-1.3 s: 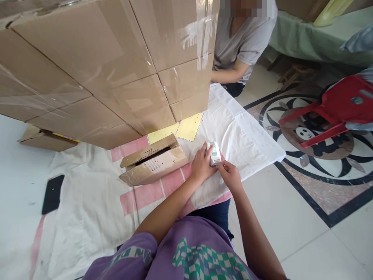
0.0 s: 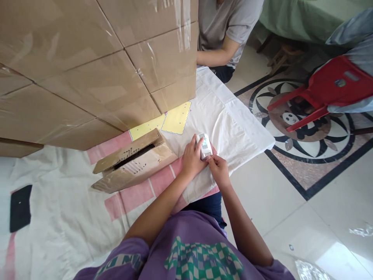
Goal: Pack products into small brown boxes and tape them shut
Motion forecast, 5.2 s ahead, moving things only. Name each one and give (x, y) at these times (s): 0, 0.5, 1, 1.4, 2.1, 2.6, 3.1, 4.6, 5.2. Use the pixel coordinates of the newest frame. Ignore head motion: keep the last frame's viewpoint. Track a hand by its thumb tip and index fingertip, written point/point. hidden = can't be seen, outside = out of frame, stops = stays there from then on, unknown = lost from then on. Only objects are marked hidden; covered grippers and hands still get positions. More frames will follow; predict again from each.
left hand: (208, 156)/(203, 138) (208, 155)/(203, 138) (207, 155)/(203, 138) (208, 155)/(202, 137) (177, 183)/(179, 186) (110, 181)/(116, 184) (110, 172)/(114, 176) (111, 171)/(100, 160) (104, 172)/(109, 172)
right hand: (208, 157)/(208, 164) (207, 157)/(208, 165) (207, 157)/(205, 163) (207, 160)/(205, 166) (182, 184)/(178, 182) (151, 150)/(143, 142) stops

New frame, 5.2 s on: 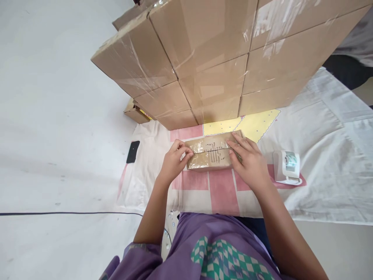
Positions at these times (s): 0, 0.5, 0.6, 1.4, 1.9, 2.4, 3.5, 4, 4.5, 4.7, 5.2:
small brown cardboard box: (213, 151) (212, 151) (212, 151) (229, 181) outside (335, 76) hidden (325, 81) stops
small brown cardboard box: (136, 113) (136, 113) (136, 113) (136, 113) (136, 113) (136, 113) (127, 110) (153, 148) (213, 155) (214, 154) (209, 159)
yellow snack box: (145, 114) (145, 114) (145, 114) (145, 114) (145, 114) (145, 114) (129, 105) (160, 157) (212, 178) (211, 176) (213, 189)
left hand: (190, 152)/(192, 154) (190, 150)/(192, 151) (190, 151)/(188, 145) (186, 151)/(193, 144) (185, 169)/(187, 165) (153, 167)/(157, 165) (140, 114)/(124, 117) (157, 168)/(136, 157) (197, 175)/(185, 147) (197, 174)/(186, 148) (193, 167)/(190, 151)
right hand: (232, 151)/(225, 142) (232, 152)/(225, 142) (232, 152)/(224, 142) (260, 203)/(266, 171) outside (275, 97)/(300, 77) (128, 114)/(131, 105) (152, 174)/(146, 175) (226, 186)/(214, 171) (225, 184)/(215, 171) (228, 197)/(218, 184)

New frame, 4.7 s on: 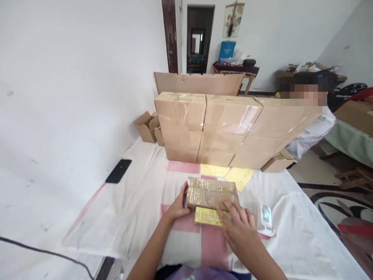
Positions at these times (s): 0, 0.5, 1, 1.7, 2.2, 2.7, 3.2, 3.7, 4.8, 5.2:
small brown cardboard box: (212, 194) (214, 198) (217, 206) (218, 199) (218, 198) (217, 202) (215, 203) stops
yellow snack box: (210, 216) (211, 232) (284, 209) (218, 182) (215, 188) (208, 193) (209, 192) stops
left hand: (192, 213)/(186, 182) (198, 204)/(196, 186) (204, 221)/(207, 206) (203, 191)/(205, 173) (194, 180)/(201, 179) (194, 184)/(201, 185) (192, 193)/(197, 189) (195, 192)/(197, 193) (197, 187)/(204, 183) (198, 189)/(202, 182)
right hand: (224, 226)/(217, 211) (227, 241)/(218, 225) (271, 225)/(277, 215) (236, 193)/(235, 183) (235, 191)/(230, 187) (221, 195)/(216, 193) (220, 196)/(215, 190) (221, 197)/(215, 189) stops

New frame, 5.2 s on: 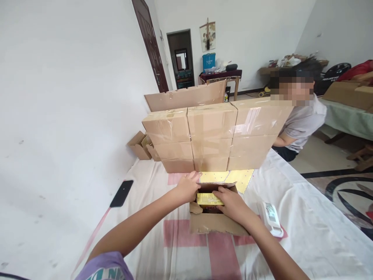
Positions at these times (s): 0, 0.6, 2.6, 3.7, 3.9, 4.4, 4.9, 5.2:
small brown cardboard box: (214, 211) (214, 211) (211, 226) (221, 219) (222, 218) (220, 216) (221, 227) (218, 223)
yellow snack box: (209, 200) (210, 199) (214, 223) (217, 216) stops
left hand: (196, 197)/(200, 190) (191, 191)/(197, 190) (185, 231)/(194, 224) (195, 235)/(202, 232) (195, 234)/(202, 231) (194, 232)/(201, 226) (189, 223)/(195, 211) (190, 216)/(192, 202)
right hand: (221, 204)/(213, 196) (221, 205)/(213, 196) (228, 226)/(234, 223) (237, 205)/(238, 205) (237, 203)/(239, 201) (235, 201)/(241, 205) (255, 224)/(245, 217) (254, 224)/(251, 207)

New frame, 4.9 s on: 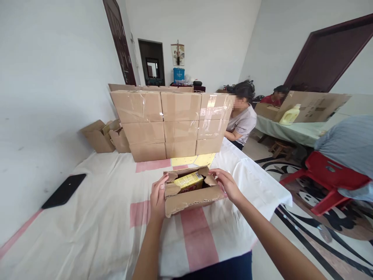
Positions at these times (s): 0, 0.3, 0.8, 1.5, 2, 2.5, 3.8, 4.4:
small brown cardboard box: (191, 191) (189, 190) (188, 188) (189, 187) (183, 182) stops
white tape dispenser: (228, 184) (228, 184) (228, 184) (228, 184) (228, 177) (226, 177) stops
left hand: (162, 185)/(167, 177) (163, 181)/(165, 171) (163, 187)/(167, 178) (169, 190)/(168, 180) (234, 197)/(225, 177) (233, 187)/(225, 174) stops
right hand: (216, 172)/(210, 172) (216, 176)/(214, 166) (213, 180)/(215, 166) (236, 184)/(234, 178) (238, 167)/(237, 167) (231, 163)/(230, 165) (227, 178)/(229, 177) (226, 170)/(226, 175)

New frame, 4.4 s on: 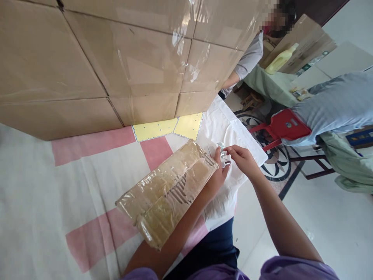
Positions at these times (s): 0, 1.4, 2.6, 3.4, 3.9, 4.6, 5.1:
left hand: (228, 163)/(219, 147) (228, 165)/(220, 148) (226, 165)/(225, 148) (228, 166)/(229, 156) (227, 170)/(232, 158) stops
right hand: (227, 147)/(223, 151) (232, 160)/(224, 156) (235, 171)/(231, 168) (233, 164)/(231, 175) (233, 164)/(233, 174) (235, 167)/(227, 173) (237, 168)/(228, 173)

